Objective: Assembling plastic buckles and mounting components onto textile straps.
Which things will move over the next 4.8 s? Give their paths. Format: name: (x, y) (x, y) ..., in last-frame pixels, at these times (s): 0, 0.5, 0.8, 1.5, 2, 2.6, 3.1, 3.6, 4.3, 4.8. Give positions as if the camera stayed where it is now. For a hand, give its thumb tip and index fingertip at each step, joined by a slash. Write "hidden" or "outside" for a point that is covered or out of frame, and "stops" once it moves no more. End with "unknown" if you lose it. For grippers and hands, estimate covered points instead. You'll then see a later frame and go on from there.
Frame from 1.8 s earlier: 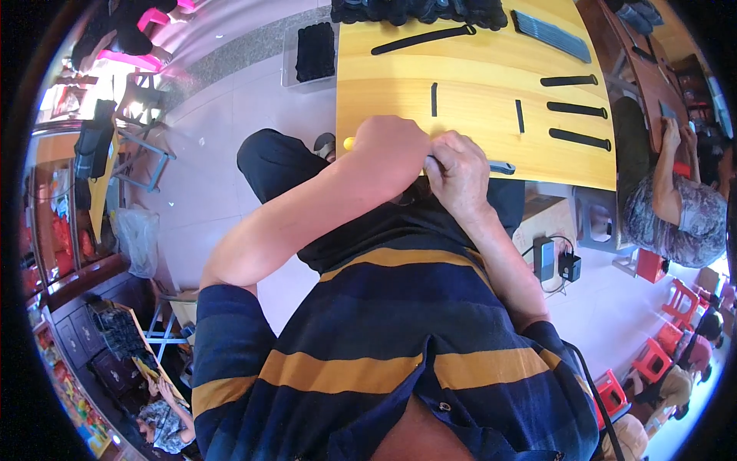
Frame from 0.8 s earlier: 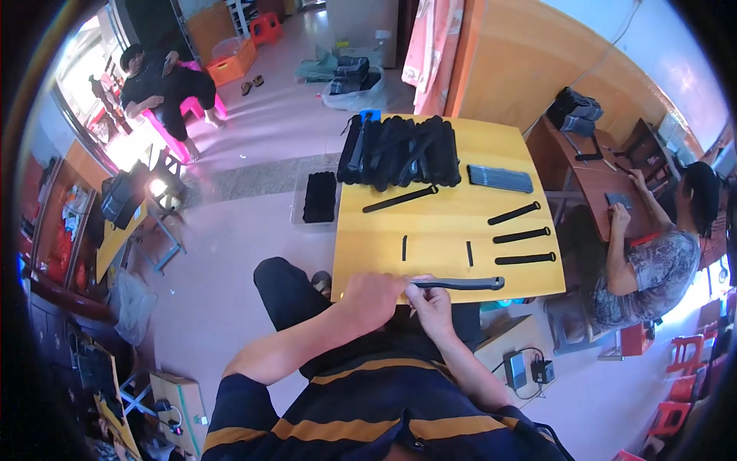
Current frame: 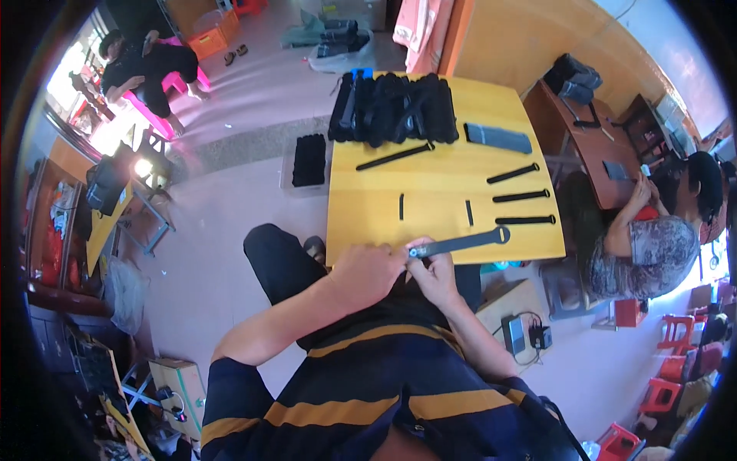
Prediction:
thin stack of hook-and-loop straps: (449, 244) (438, 251) (424, 254) (414, 270) (355, 275) (405, 218) (438, 177) (428, 170) stops
black hook-and-loop strap with logo: hidden hidden hidden hidden (369, 300) (321, 273) (250, 283) (290, 270) (354, 250) (384, 228)
left hand: (398, 271)/(402, 253) (389, 290)/(379, 270) (381, 295)/(377, 283) (381, 315)/(363, 320) (354, 311)/(337, 307) (271, 312)/(252, 310) (239, 311)/(222, 321) (308, 298)/(285, 309) (350, 278)/(333, 297) (394, 265)/(378, 284)
right hand: (408, 258)/(406, 253) (402, 276)/(399, 269) (392, 286)/(390, 278) (392, 314)/(394, 307) (400, 294)/(405, 291) (450, 202)/(446, 198) (475, 177)/(474, 172) (455, 177)/(451, 168) (460, 175)/(454, 169) (423, 235)/(423, 206)

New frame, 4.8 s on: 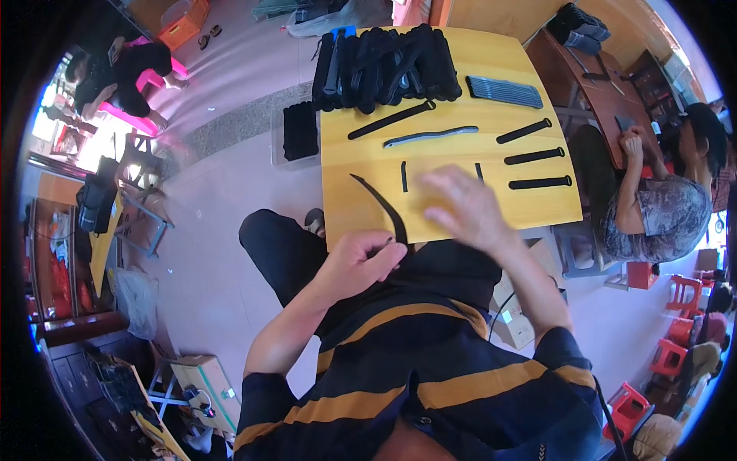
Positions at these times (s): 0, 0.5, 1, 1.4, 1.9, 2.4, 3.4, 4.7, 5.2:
yellow utility knife: hidden (415, 221) (414, 217) (383, 168) (349, 117) (329, 127) (333, 116) stops
black hook-and-loop strap with logo: (387, 207) (425, 201) (476, 181) (496, 191) (489, 199) (475, 198) (448, 192) (436, 167) (435, 169)
left hand: (402, 249)/(386, 271) (413, 238)/(407, 246) (398, 224)/(399, 220) (347, 181)/(347, 179) (341, 123)/(338, 120) (322, 137)/(323, 125) (392, 199)/(392, 189) (386, 167)/(382, 168) (387, 170)/(382, 171)
right hand: (432, 208)/(429, 176) (443, 202)/(443, 197) (494, 181)/(490, 179) (515, 193)/(512, 189) (506, 200)/(502, 198) (494, 199)/(490, 196) (464, 189)/(458, 187) (482, 164)/(485, 170) (482, 165)/(487, 173)

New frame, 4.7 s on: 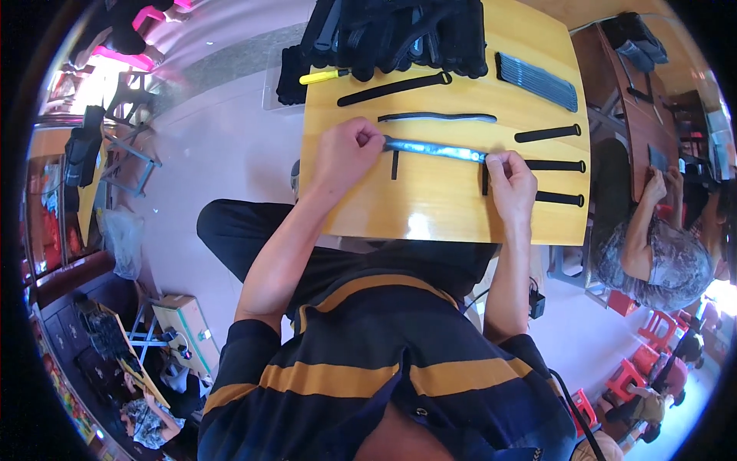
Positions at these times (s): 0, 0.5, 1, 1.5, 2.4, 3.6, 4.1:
left hand: (379, 139)/(375, 139) (379, 144)/(374, 144) (379, 145)/(374, 145) (379, 145)/(375, 145) (383, 143)/(378, 144) (395, 195)/(404, 152) (398, 196)/(398, 148)
right hand: (491, 156)/(492, 163) (490, 158)/(495, 167) (492, 161)/(495, 168) (493, 161)/(496, 168) (495, 160)/(496, 168) (416, 199)/(441, 152) (459, 190)/(487, 153)

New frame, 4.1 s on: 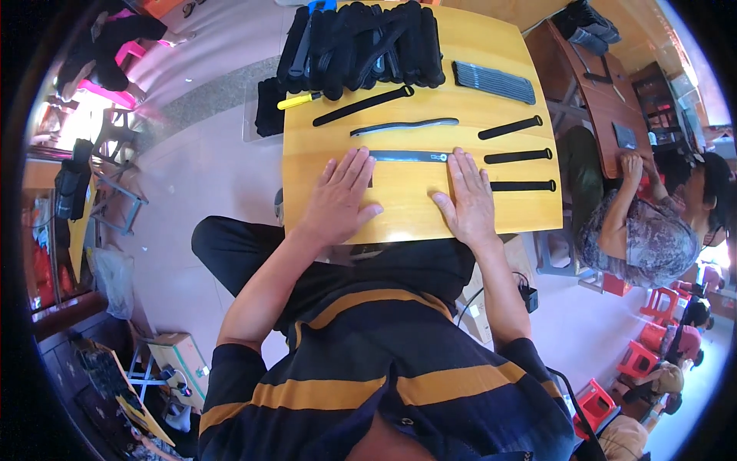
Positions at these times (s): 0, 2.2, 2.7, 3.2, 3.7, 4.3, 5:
left hand: (376, 206)/(370, 161) (269, 341)/(274, 338) (287, 335)/(292, 332) (291, 325)/(295, 322) (289, 319)/(293, 317) (288, 311)/(291, 310) (284, 299)/(288, 300)
right hand: (433, 194)/(455, 156) (414, 198)/(434, 165) (416, 195)/(435, 162) stops

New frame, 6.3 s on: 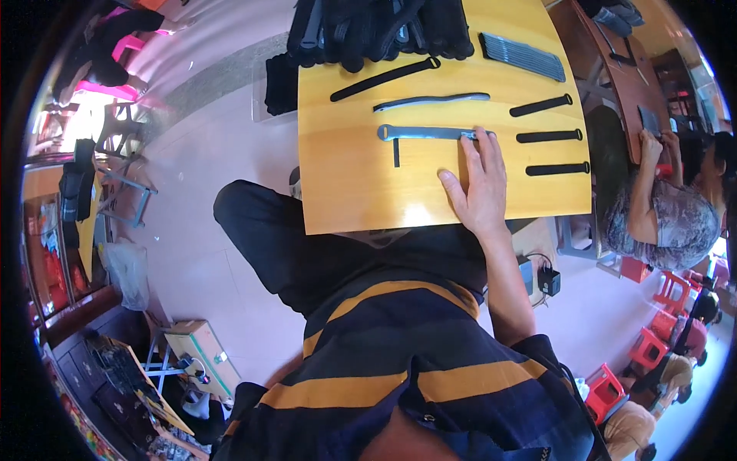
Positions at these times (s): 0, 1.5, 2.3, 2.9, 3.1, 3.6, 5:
black hook-and-loop strap with logo: (385, 77) (385, 77) (385, 77) (385, 77) (385, 77) (385, 77) (442, 179)
left hand: (263, 281)/(266, 282) (293, 142)/(287, 129) (241, 187)/(241, 181) (310, 138)/(307, 129) (336, 158)/(328, 141) (293, 141)/(290, 129) (399, 229)/(398, 228)
right hand: (445, 173)/(469, 138) (455, 149)/(477, 123) (464, 141)/(479, 117) (478, 136)/(489, 117) (477, 140)/(489, 120) (473, 153)/(487, 131) (434, 191)/(414, 174)

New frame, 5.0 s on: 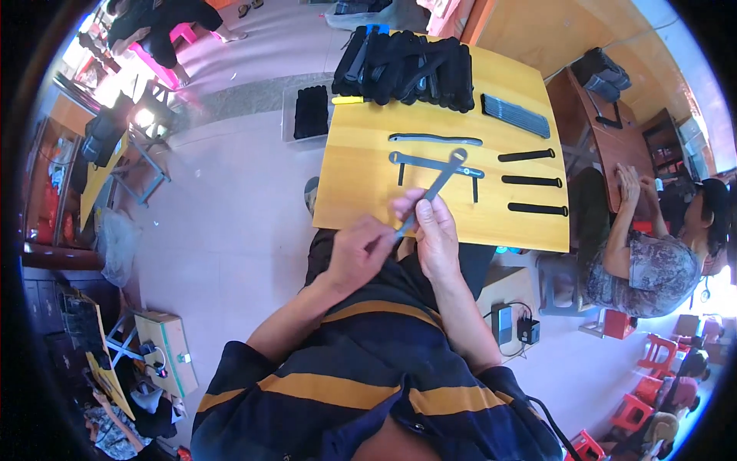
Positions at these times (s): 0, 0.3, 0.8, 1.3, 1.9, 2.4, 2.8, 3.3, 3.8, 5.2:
black hook-and-loop strap with logo: (432, 192) (420, 212) (421, 212) (437, 183) (437, 178) (436, 178) (435, 177) (434, 179) (434, 178) (436, 171)
left hand: (390, 235)/(390, 234) (378, 208)/(380, 201) (381, 179)/(381, 180) (386, 169)/(384, 175) (385, 169)/(380, 175) (386, 168)/(381, 173) (387, 167)/(380, 173) (382, 170)/(376, 174) (382, 169)/(376, 173) (412, 212)/(407, 170)
right hand: (424, 201)/(410, 190) (417, 216)/(409, 229) (419, 214)/(421, 226) (472, 191)/(472, 195) (478, 184)/(478, 185) (478, 184)/(479, 185) (478, 184)/(479, 185) (474, 184)/(477, 186) (473, 182)/(480, 186) (435, 200)/(458, 171)

